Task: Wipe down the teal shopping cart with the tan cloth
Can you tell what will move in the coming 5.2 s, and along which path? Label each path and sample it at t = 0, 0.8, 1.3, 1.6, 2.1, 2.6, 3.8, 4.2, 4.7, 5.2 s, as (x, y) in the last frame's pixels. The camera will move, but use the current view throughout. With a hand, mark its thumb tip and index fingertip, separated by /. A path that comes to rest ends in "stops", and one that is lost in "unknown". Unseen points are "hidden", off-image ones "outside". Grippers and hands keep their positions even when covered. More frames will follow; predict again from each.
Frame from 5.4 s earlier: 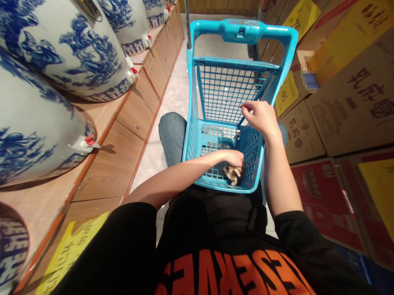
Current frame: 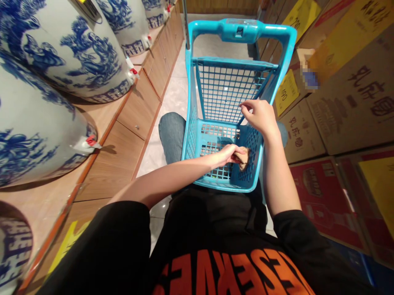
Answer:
tan cloth: (242, 157) (243, 154) (243, 149) (245, 150) (247, 146) (247, 150) (237, 166) (243, 155) (235, 165) (238, 162)
left hand: (243, 154)/(245, 153) (241, 151)/(243, 145) (243, 146)/(244, 144) (247, 142)/(248, 144) (245, 144)/(247, 145) (247, 144)/(251, 145) (239, 164)/(242, 159) (246, 151)/(249, 146) (241, 163)/(241, 164) (243, 157)/(242, 163)

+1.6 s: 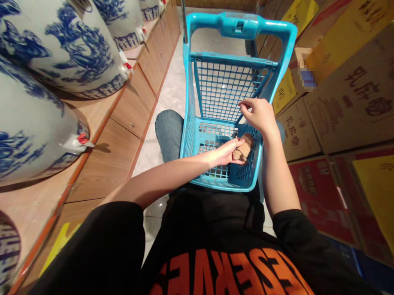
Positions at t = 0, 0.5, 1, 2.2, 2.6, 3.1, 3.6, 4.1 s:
tan cloth: (243, 149) (245, 144) (245, 148) (235, 165) (241, 154) (233, 164) (236, 161) (233, 165)
left hand: (245, 140)/(246, 143) (243, 143)/(245, 144) (246, 143)/(249, 144) (236, 163)/(240, 158) (244, 150)/(246, 145) (239, 162)/(238, 163) (241, 155)/(239, 161) (239, 162)/(241, 160)

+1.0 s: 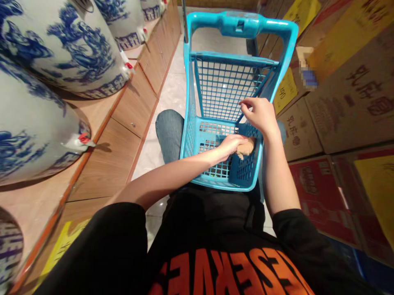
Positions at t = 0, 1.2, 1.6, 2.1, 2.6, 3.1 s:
tan cloth: (246, 148) (235, 165) (241, 154) (234, 164) (236, 161) (233, 165)
left hand: (246, 143)/(250, 144) (237, 163)/(241, 158) (244, 150)/(247, 145) (239, 162)/(239, 163) (242, 155)/(240, 161) (239, 162)/(242, 160)

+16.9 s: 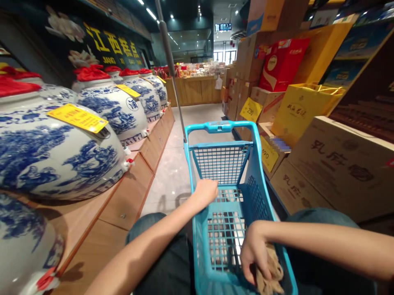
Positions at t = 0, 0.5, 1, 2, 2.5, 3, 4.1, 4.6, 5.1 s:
tan cloth: (270, 272) (245, 141) (251, 155) (255, 150) (254, 159) (242, 179) (235, 161) (238, 155) (243, 153)
teal shopping cart: (229, 205) (229, 194) (227, 189) (226, 188) (228, 181) (223, 174) (222, 157) (227, 153) (226, 152)
left hand: (215, 186)/(215, 187) (221, 153)/(221, 145) (218, 152)/(220, 146) (218, 153)/(220, 142) (214, 167)/(214, 165) (207, 156)/(209, 157) (224, 185)/(229, 175) (224, 174)/(224, 173) (222, 173)/(222, 173)
right hand: (276, 291)/(258, 286) (250, 150)/(246, 146) (256, 157)/(257, 159) (258, 151)/(254, 152) (258, 162)/(253, 159) (250, 182)/(242, 178) (242, 165)/(237, 161) (245, 159)/(239, 155) (249, 157)/(244, 152)

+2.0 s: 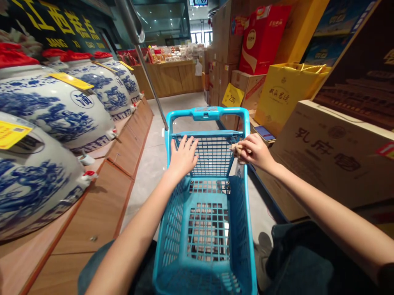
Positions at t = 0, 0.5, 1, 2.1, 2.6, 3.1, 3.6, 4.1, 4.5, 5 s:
tan cloth: (238, 148) (237, 159) (225, 185) (217, 162) (220, 154) (225, 152) (228, 150) (232, 148) (228, 149) (238, 141)
teal shopping cart: (207, 197) (209, 188) (204, 180) (201, 160) (207, 153) stops
left hand: (196, 155)/(198, 141) (193, 171)/(194, 168) (184, 160)/(188, 159) (206, 192)/(211, 179) (205, 179)/(206, 176) (204, 178)/(204, 176) (205, 181)/(206, 178) stops
right hand: (240, 149)/(237, 150) (241, 161)/(235, 159) (234, 188)/(225, 184) (225, 167)/(218, 162) (228, 159)/(221, 155) (232, 156)/(226, 150) (237, 158)/(228, 149) (240, 154)/(231, 146) (237, 155)/(231, 146) (246, 147)/(241, 138)

